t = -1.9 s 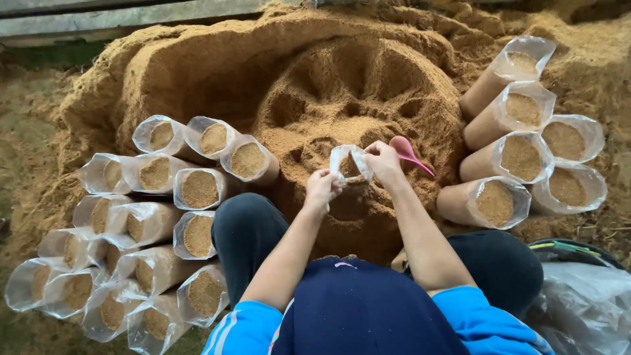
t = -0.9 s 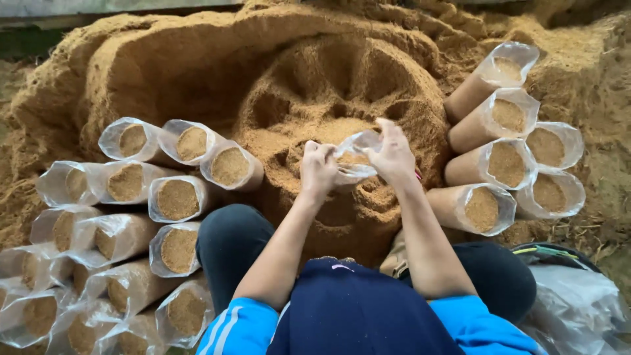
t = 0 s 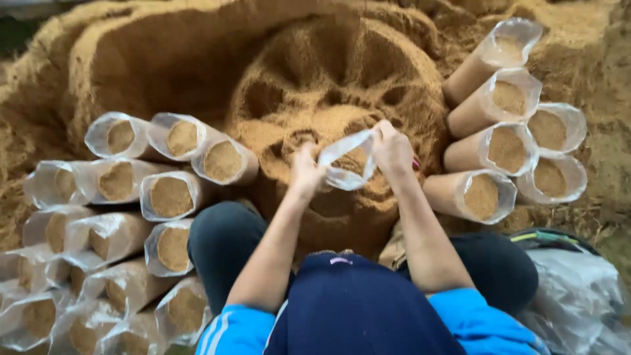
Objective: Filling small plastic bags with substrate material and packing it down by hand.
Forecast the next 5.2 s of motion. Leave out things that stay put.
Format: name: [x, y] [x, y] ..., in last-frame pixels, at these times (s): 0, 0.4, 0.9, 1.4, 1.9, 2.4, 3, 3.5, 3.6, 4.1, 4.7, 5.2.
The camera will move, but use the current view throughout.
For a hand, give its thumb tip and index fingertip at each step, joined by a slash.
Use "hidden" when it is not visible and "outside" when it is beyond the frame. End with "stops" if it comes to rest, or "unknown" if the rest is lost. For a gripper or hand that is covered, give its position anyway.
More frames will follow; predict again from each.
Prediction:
clear plastic bag of substrate: [347, 161] [342, 155] [337, 159] [346, 165] [339, 173] [337, 171] [341, 172] [342, 171] [342, 169] [348, 175] [337, 174] [342, 174]
left hand: [330, 164]/[323, 149] [320, 149]/[323, 130] [330, 170]/[321, 169] [329, 169]/[327, 167] [318, 165]/[319, 171] [307, 156]/[311, 162] [321, 167]/[315, 160] [327, 179]/[326, 170] [326, 180]/[327, 163] [325, 185]/[325, 163] [326, 191]/[331, 170] [327, 192]/[334, 169]
right hand: [374, 133]/[376, 135] [366, 134]/[369, 139] [352, 147]/[357, 145] [369, 146]/[375, 140] [364, 156]/[363, 158] [364, 145]/[361, 152] [356, 165]/[355, 152] [362, 156]/[356, 144] [356, 176]/[340, 174] [324, 186]/[351, 171] [323, 184]/[340, 173] [342, 201]/[352, 194]

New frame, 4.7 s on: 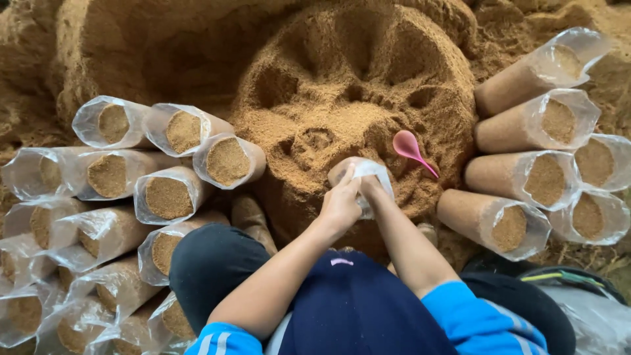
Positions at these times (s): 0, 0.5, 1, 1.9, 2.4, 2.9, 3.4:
pink plastic scoop: [411, 150] [411, 150] [411, 150] [403, 151] [395, 122] [416, 131] [385, 180]
left hand: [353, 206]/[360, 180] [355, 207]/[363, 181] [353, 207]/[360, 179] [341, 200]/[339, 173] [333, 196]/[343, 163] [335, 198]/[345, 163] [341, 194]/[350, 160]
right hand: [343, 186]/[362, 174] [362, 209]/[373, 201] [346, 183]/[351, 182] [411, 150]/[414, 146] [399, 132]/[398, 125] [422, 142]/[416, 132] [391, 189]/[391, 179]

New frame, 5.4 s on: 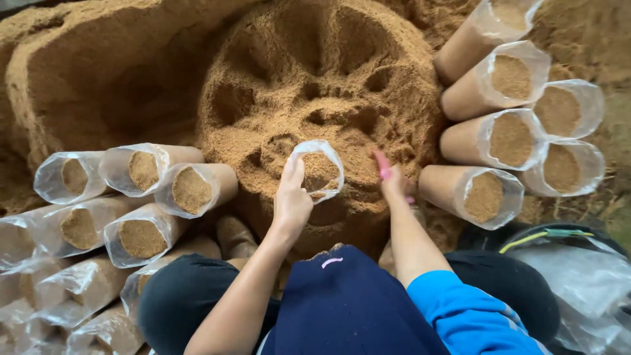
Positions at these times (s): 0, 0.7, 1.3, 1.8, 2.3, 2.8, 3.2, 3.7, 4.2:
clear plastic bag of substrate: [317, 171] [330, 165] [329, 156] [316, 172] [319, 168] [332, 166] [343, 165] [324, 161] [318, 161]
pink plastic scoop: [384, 168] [380, 131] [334, 151] [393, 132] [359, 159] [374, 125] [351, 143] [379, 120] [362, 182]
left hand: [303, 194]/[303, 159] [319, 181]/[313, 151] [321, 179]/[314, 144] [301, 198]/[294, 157] [299, 190]/[297, 155] [320, 185]/[317, 151] [327, 179]/[322, 143] [308, 186]/[302, 149] [300, 183]/[295, 147]
right hand: [385, 174]/[384, 171] [397, 151]/[395, 139] [348, 169]/[343, 153] [401, 148]/[402, 140] [367, 171]/[369, 162] [396, 143]/[391, 131] [369, 168]/[365, 156] [389, 143]/[393, 135] [367, 186]/[370, 176]

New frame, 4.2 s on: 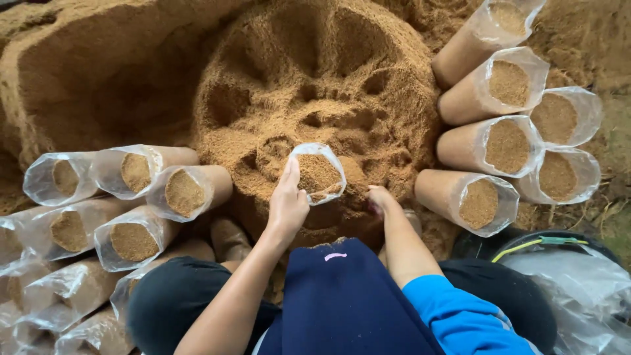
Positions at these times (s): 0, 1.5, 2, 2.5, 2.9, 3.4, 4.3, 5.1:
clear plastic bag of substrate: [318, 174] [332, 177] [337, 180] [335, 180] [330, 177] [332, 186] [335, 184] [332, 189]
pink plastic scoop: [359, 190] hidden [375, 155] stops
left hand: [300, 195]/[296, 159] [322, 202]/[317, 169] [315, 203]/[317, 174] [319, 211]/[317, 174] [322, 217]/[322, 180] stops
right hand: [364, 195]/[367, 185] [345, 171]/[351, 164] [324, 179]/[325, 178] [332, 176]/[341, 178] [348, 167]/[354, 175] [334, 176]/[342, 177] [336, 171]/[346, 175] [344, 175]/[335, 179]

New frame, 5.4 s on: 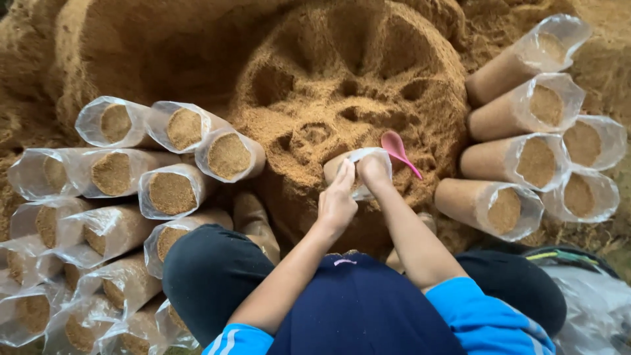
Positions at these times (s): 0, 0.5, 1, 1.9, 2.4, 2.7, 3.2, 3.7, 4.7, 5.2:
pink plastic scoop: [396, 149] [396, 149] [396, 149] [396, 149] [396, 149] [396, 149] [396, 149] [396, 148] [411, 138] [379, 162]
left hand: [346, 197]/[354, 162] [343, 193]/[351, 161] [341, 194]/[351, 163] [339, 192]/[348, 159] [347, 180]/[351, 163] [352, 176]/[348, 150] [326, 188]/[327, 159] [329, 194]/[334, 174] [342, 180]/[344, 161] [316, 164]/[311, 147]
right hand: [366, 160]/[356, 165] [366, 163]/[358, 162] [351, 183]/[361, 169] [347, 178]/[352, 173] [361, 177]/[358, 174] [377, 159]/[379, 158] [366, 164]/[365, 164] [401, 144]/[398, 144] [411, 153]/[414, 148] [391, 175]/[392, 170]

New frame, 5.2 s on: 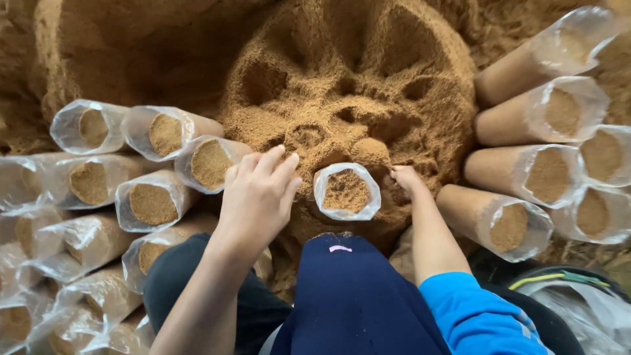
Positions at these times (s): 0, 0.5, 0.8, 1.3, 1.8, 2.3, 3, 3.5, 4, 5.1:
pink plastic scoop: [377, 159] [414, 137] [405, 158] [386, 166] [405, 197] [396, 180] [394, 152] [403, 135] [400, 164] [378, 150]
left hand: [301, 178]/[297, 158] [302, 164]/[296, 152] [307, 158]/[303, 151] [300, 167]/[296, 158] [294, 172]/[289, 153] [293, 167]/[289, 153] [306, 167]/[300, 159] [299, 175]/[295, 163] [297, 176]/[290, 157] [303, 165]/[298, 160]
right hand: [389, 173]/[390, 168] [434, 155]/[433, 151] [431, 172]/[430, 173] [402, 193]/[405, 182] [410, 217]/[411, 212] [399, 190]/[401, 182] [418, 175]/[415, 160] [414, 163]/[417, 148] [402, 177]/[404, 171] [399, 178]/[394, 152]

